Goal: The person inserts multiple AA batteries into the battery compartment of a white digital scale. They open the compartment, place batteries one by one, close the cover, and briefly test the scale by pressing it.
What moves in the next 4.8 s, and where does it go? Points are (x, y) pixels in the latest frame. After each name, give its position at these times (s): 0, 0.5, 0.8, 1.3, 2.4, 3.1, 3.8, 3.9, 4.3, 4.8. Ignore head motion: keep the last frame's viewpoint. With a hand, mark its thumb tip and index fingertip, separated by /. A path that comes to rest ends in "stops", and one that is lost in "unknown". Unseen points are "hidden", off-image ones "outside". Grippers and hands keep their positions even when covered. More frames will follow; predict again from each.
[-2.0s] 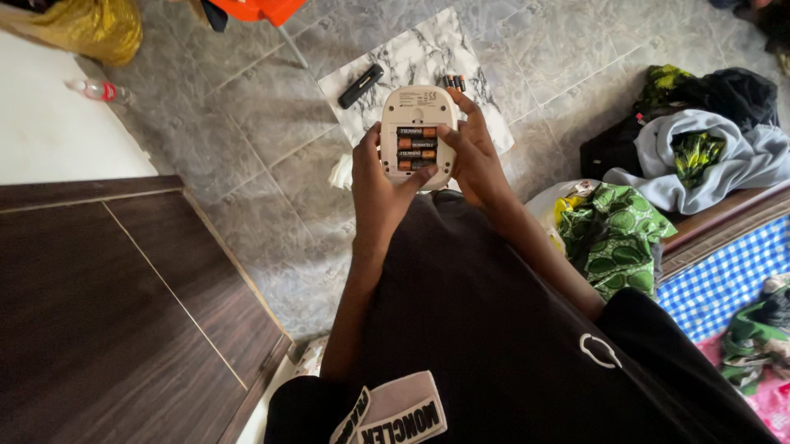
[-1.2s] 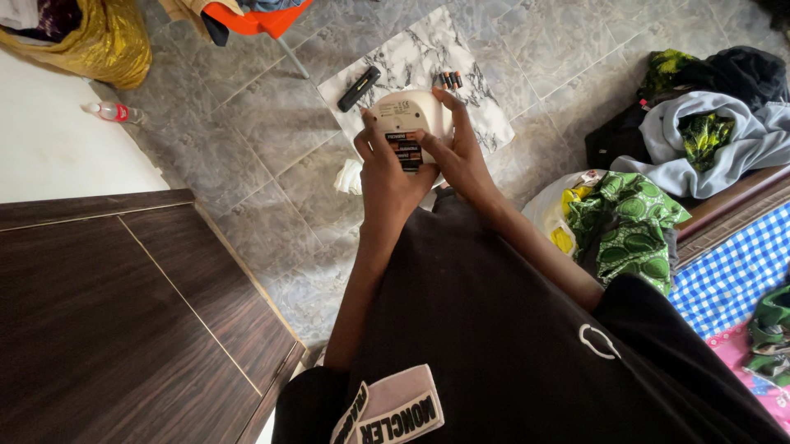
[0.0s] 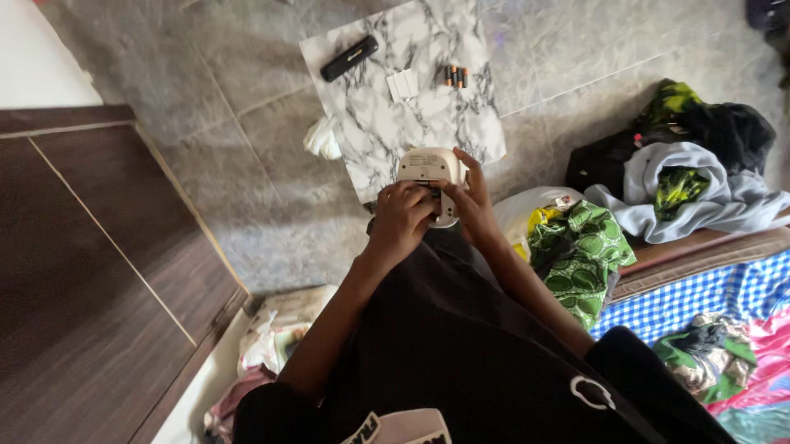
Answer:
white digital scale: (431, 183) (398, 143) (383, 116) (385, 110) (421, 197) (416, 200) (409, 194) (405, 182) (363, 135) (369, 120)
black and copper AA battery: (379, 144) (343, 105) (336, 85) (341, 82) hidden hidden (357, 107) stops
black and copper AA battery: (419, 160) (419, 160) (419, 160) (419, 160) hidden hidden (396, 193) (379, 195) (335, 142) (347, 107)
left hand: (432, 219)/(436, 207) (347, 101)/(341, 95) (334, 85)/(324, 74) (336, 80)/(313, 69) (433, 231)/(436, 219) (421, 231)/(425, 223) (390, 222)/(381, 204) (366, 209)/(351, 194) (317, 128)/(315, 129) (327, 90)/(323, 91)
right hand: (445, 185)/(457, 151) (414, 137)/(423, 113) (399, 108)/(410, 91) (402, 102)/(412, 85) (444, 189)/(437, 155) (442, 191)/(438, 160) (424, 191)/(431, 154) (422, 176)/(426, 144) (375, 126)/(377, 101) (381, 109)/(387, 91)

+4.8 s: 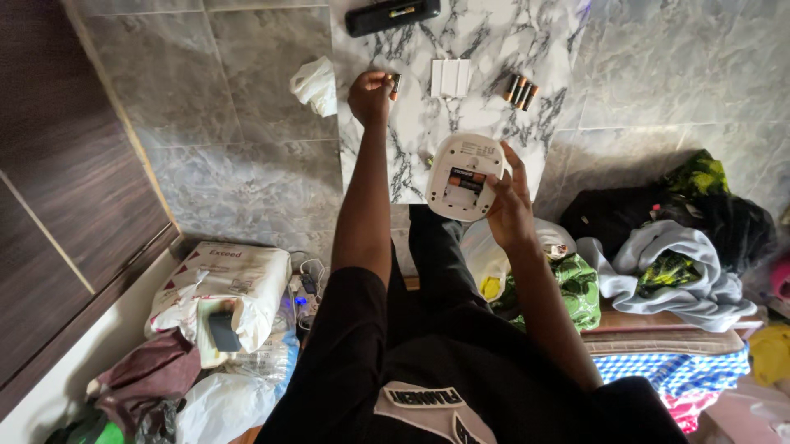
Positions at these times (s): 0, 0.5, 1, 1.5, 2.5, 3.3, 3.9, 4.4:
white digital scale: (465, 178) (484, 204) (550, 308) (559, 350) (571, 348) (479, 171) (478, 159) (468, 153)
black and copper AA battery: (395, 86) (395, 86) (395, 86) (395, 86) (395, 86) (395, 86) (420, 90) (405, 88)
black and copper AA battery: (465, 184) (465, 184) (465, 184) (446, 192) (403, 210) (399, 102) (398, 94) (398, 88)
left hand: (388, 76)/(381, 74) (399, 116)/(386, 100) (536, 381)/(538, 372) (567, 401)/(590, 390) (503, 418)/(500, 411) (408, 103)/(400, 100) (427, 92)/(391, 55) (416, 89)/(392, 60)
right hand: (493, 178)/(501, 144) (515, 209)/(523, 167) (608, 324)/(606, 262) (610, 357)/(603, 297) (627, 371)/(620, 304) (507, 178)/(509, 151) (504, 165)/(505, 143) (495, 159)/(501, 127)

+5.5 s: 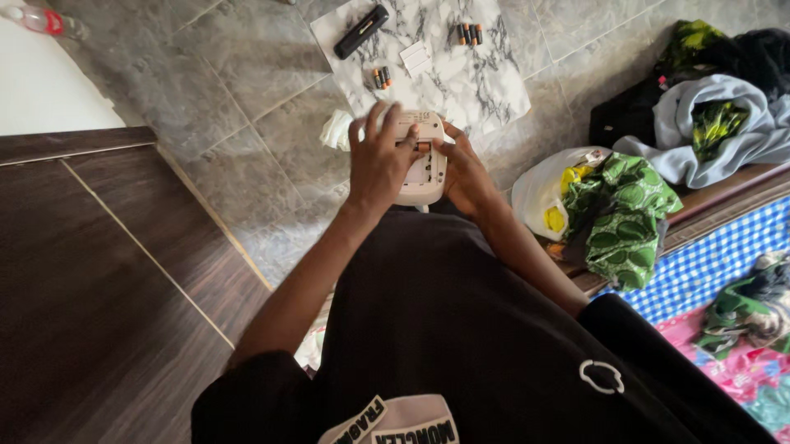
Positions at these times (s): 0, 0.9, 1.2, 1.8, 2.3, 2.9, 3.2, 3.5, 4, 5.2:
white digital scale: (417, 157) (425, 156) (442, 132) (432, 94) (391, 49) (371, 54) (374, 55) (382, 53) (388, 75) (391, 139)
black and copper AA battery: (418, 146) (423, 140) (425, 138) (349, 107) (326, 72) (332, 84) stops
black and copper AA battery: (479, 35) (479, 35) (479, 35) (479, 35) (479, 35) (479, 35) (479, 35) (461, 26) (466, 40) (424, 141)
left hand: (421, 150)/(416, 126) (414, 161)/(420, 147) (421, 153)/(425, 141) (341, 93)/(338, 100) (307, 59)/(304, 61) (360, 66)/(356, 59) (367, 61)/(361, 55) (374, 62)/(370, 57) (377, 83)/(370, 78) (361, 152)/(361, 129)
right hand: (439, 139)/(434, 121) (443, 144)/(445, 122) (465, 115)/(465, 88) (449, 75)/(442, 53) (404, 34)/(402, 17) (379, 36)/(378, 21) (426, 7)/(428, 4) (439, 15)/outside (447, 23)/(447, 10) (447, 187)/(437, 179)

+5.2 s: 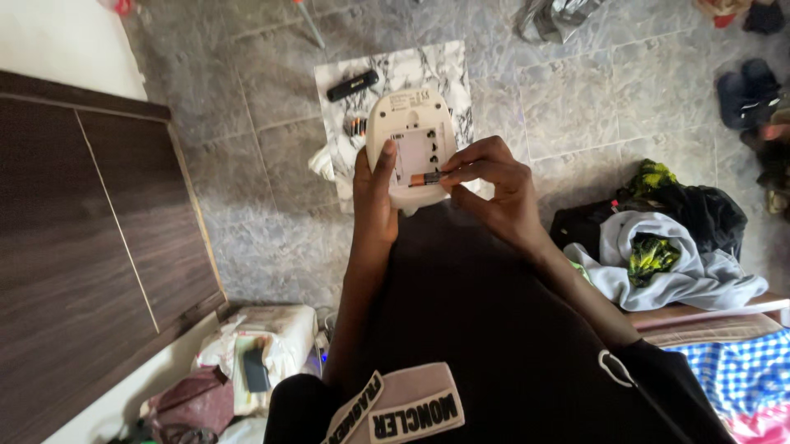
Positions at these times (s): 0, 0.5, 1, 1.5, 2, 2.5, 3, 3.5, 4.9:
white digital scale: (413, 147) (422, 155) (420, 156) (415, 139) (409, 132) (405, 116) (426, 121) (438, 143) (462, 141)
black and copper AA battery: (459, 102) (459, 102) (459, 102) (459, 102) (459, 102) (457, 84) (475, 116) (467, 145) (434, 140)
left hand: (388, 146)/(390, 134) (400, 154)/(400, 142) (398, 151)/(400, 143) (391, 135)/(395, 127) (388, 129)/(392, 126) (387, 113)/(387, 114) (404, 115)/(407, 115) (414, 134)/(391, 128) (449, 153)/(436, 140)
right hand: (452, 191)/(446, 179) (450, 196)/(441, 183) (451, 196)/(434, 188) (466, 133)/(460, 126) (460, 82)/(461, 74) (454, 59)/(460, 44) (488, 72)/(491, 67) (484, 145)/(490, 128) (509, 119)/(487, 103)

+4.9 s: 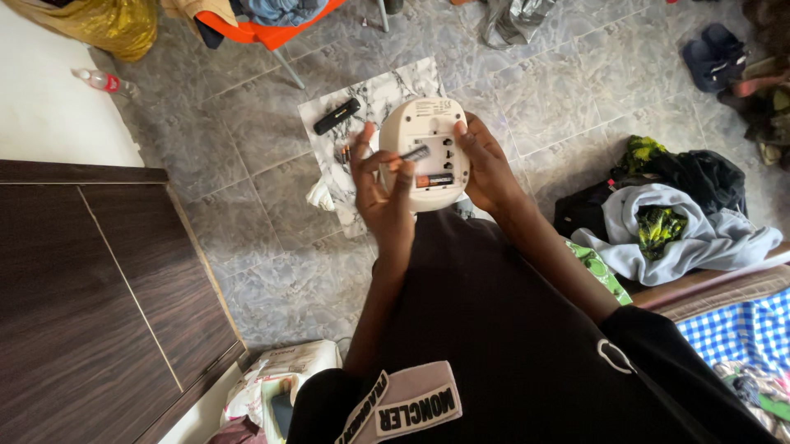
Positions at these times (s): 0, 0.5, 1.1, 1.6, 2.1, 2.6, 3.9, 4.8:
white digital scale: (426, 154) (423, 158) (419, 165) (417, 166) (417, 161) (397, 160) (379, 150) (400, 151)
black and copper AA battery: (410, 158) (390, 157) (420, 179) (421, 179) (423, 176) (408, 174) stops
black and copper AA battery: (425, 122) (425, 122) (425, 122) (425, 122) (425, 122) (425, 122) (437, 132) (455, 157)
left hand: (409, 167)/(395, 158) (401, 169)/(395, 135) (417, 183)/(423, 179) (408, 187)/(425, 181) (417, 181)/(427, 172) (395, 177)/(372, 143) (370, 150)/(350, 143) (383, 147)/(368, 133)
right hand: (462, 126)/(442, 116) (450, 132)/(441, 117) (438, 141)/(435, 120) (435, 140)/(431, 117) (438, 137)/(436, 117) (414, 136)/(410, 118) (426, 96)/(421, 89) (462, 137)/(451, 128)

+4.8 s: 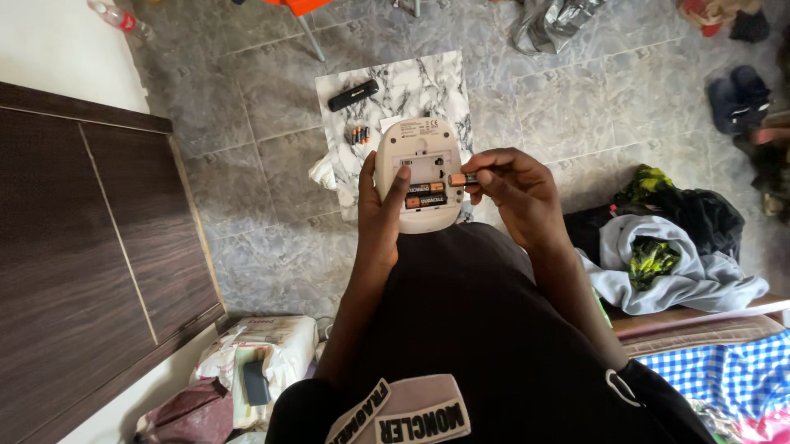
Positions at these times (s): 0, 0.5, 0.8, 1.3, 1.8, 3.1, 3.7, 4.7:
white digital scale: (418, 175) (434, 176) (435, 175) (436, 173) (443, 175) (441, 173) (402, 183) (404, 139)
black and copper AA battery: (468, 179) (468, 182) (454, 181) (441, 180) (442, 180) (445, 179) (403, 182) (403, 182)
left hand: (403, 172)/(388, 149) (402, 173)/(397, 150) (405, 174)/(397, 153) (410, 172)/(399, 145) (416, 170)/(405, 145) (416, 173)/(398, 145) (377, 175)/(372, 166) (382, 131)/(373, 132)
right hand: (486, 177)/(477, 167) (476, 194)/(493, 166) (468, 193)/(468, 188) (462, 192)/(453, 183) (466, 195)/(449, 189) (458, 191)/(460, 173) (466, 125)/(462, 117) (431, 95)/(437, 90)

